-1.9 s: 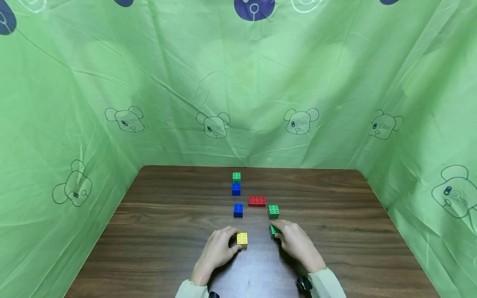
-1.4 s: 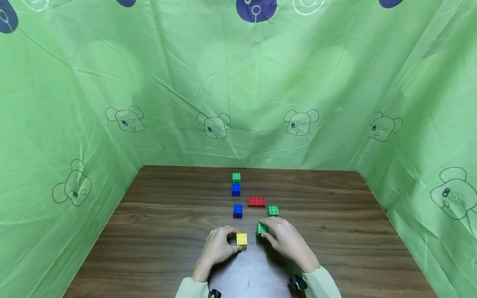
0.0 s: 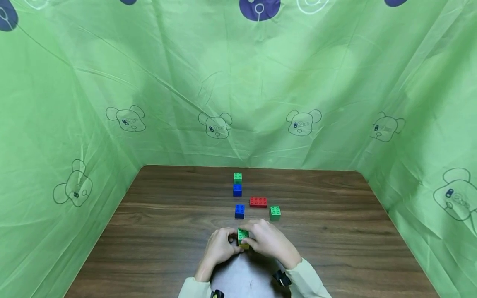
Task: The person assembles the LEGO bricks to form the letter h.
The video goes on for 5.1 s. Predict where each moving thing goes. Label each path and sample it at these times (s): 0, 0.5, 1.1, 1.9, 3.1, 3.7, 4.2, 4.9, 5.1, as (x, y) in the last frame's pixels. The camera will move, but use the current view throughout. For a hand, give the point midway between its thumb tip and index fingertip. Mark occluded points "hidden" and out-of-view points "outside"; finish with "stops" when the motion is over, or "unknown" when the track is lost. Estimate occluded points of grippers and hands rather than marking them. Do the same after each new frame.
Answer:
yellow square brick: (244, 246) (245, 246) (246, 247) hidden (249, 253) (212, 229) (200, 226) stops
green square brick: (243, 236) (243, 236) (243, 237) (245, 236) (247, 241) (207, 221) (196, 217) stops
left hand: (241, 246) (241, 246) (241, 248) (244, 246) (245, 252) (208, 229) (195, 225) (190, 217) (200, 202)
right hand: (239, 238) (240, 238) (240, 240) (241, 233) (273, 213) stops

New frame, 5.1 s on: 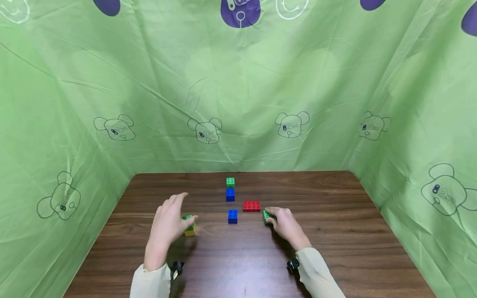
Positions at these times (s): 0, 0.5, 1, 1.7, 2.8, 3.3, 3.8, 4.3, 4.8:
green square brick: (267, 216) (267, 216) (267, 216) (267, 216) (267, 216) (267, 216) (256, 212) (246, 216) (245, 218)
blue square brick: (233, 216) (233, 216) (233, 217) (233, 218) (247, 225) (247, 225) (247, 225) (247, 228) (248, 230)
left hand: (189, 207) (230, 212) (232, 218) (233, 220) (246, 230) stops
right hand: (265, 215) (265, 216) (266, 216) (265, 216) (266, 215) (265, 216) (253, 213) (242, 219) (242, 223)

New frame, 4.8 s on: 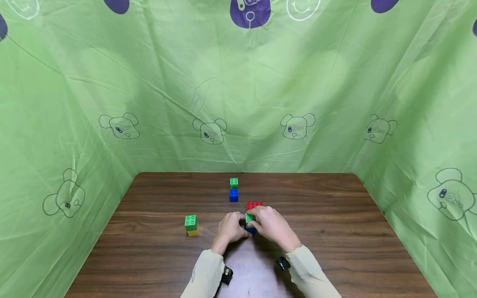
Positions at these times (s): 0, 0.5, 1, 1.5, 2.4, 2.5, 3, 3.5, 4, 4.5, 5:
yellow square brick: (192, 233) (192, 233) (192, 233) (192, 233) (192, 233) (192, 233) (192, 233) (194, 236) (195, 235) (195, 235) (207, 232)
green square brick: (191, 223) (191, 223) (191, 223) (191, 223) (191, 223) (191, 223) (191, 223) (193, 225) (193, 225) (193, 225) (204, 221)
green square brick: (250, 219) (250, 219) (251, 219) (251, 219) (251, 221) (252, 221) (251, 221) (251, 221) (266, 215) (272, 217) (273, 217)
blue square brick: (251, 230) (252, 230) (252, 230) (252, 230) (252, 232) (251, 231) (251, 231) (252, 232) (265, 225) (272, 228) (272, 228)
left hand: (249, 234) (249, 233) (250, 232) (249, 232) (243, 226) (236, 222) (191, 222) (190, 229) (190, 229) (190, 229) (203, 226)
right hand: (246, 223) (246, 222) (248, 223) (248, 224) (248, 223) (247, 222) (247, 223) (247, 224) (263, 217) (271, 218) (271, 218)

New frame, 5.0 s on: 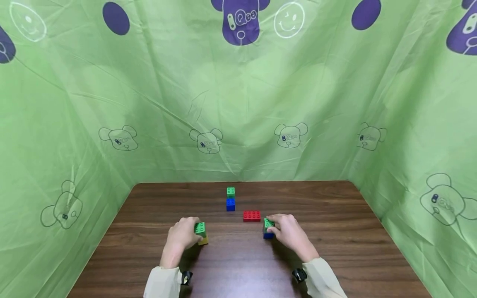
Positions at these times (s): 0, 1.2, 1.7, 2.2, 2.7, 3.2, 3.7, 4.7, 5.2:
yellow square brick: (203, 241) (244, 239) stops
green square brick: (200, 229) (243, 228) stops
red rectangular brick: (252, 216) (252, 216) (252, 216) (252, 216) (252, 216) (252, 216) (251, 215) (248, 214) (248, 205)
left hand: (199, 234) (241, 232) (241, 230) (241, 231) (240, 234) (240, 236) stops
right hand: (266, 225) (266, 225) (264, 225) (263, 225) (255, 214) (246, 202) (246, 214) (249, 219) (247, 209)

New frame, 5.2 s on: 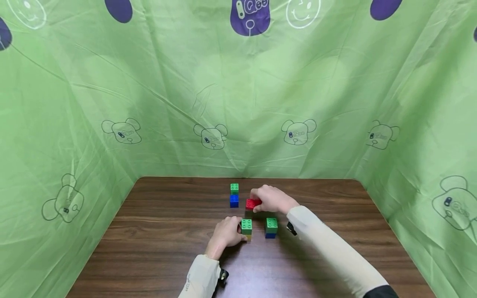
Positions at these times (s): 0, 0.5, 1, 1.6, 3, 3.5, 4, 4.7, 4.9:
yellow square brick: (248, 237) (254, 237) (256, 237) stops
green square brick: (247, 226) (253, 227) (254, 229) (254, 228) (257, 231) stops
red rectangular brick: (253, 204) (258, 211) (261, 219) stops
left hand: (242, 238) (249, 238) (250, 238) (251, 238) (254, 236) stops
right hand: (252, 208) (255, 215) (258, 224) (258, 224) (261, 227) (261, 228) (262, 227) (261, 225) (266, 227)

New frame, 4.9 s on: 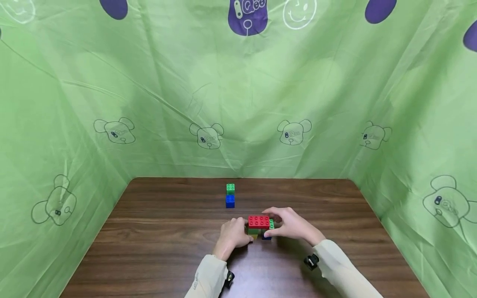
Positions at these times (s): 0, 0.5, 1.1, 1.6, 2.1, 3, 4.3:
blue square brick: (230, 201) (230, 201) (230, 201) (230, 201) (230, 201) (231, 200) (256, 204)
left hand: (250, 235) (250, 236) (250, 239) (238, 226) (231, 198) (230, 203) (255, 208)
right hand: (262, 226) (267, 235) stops

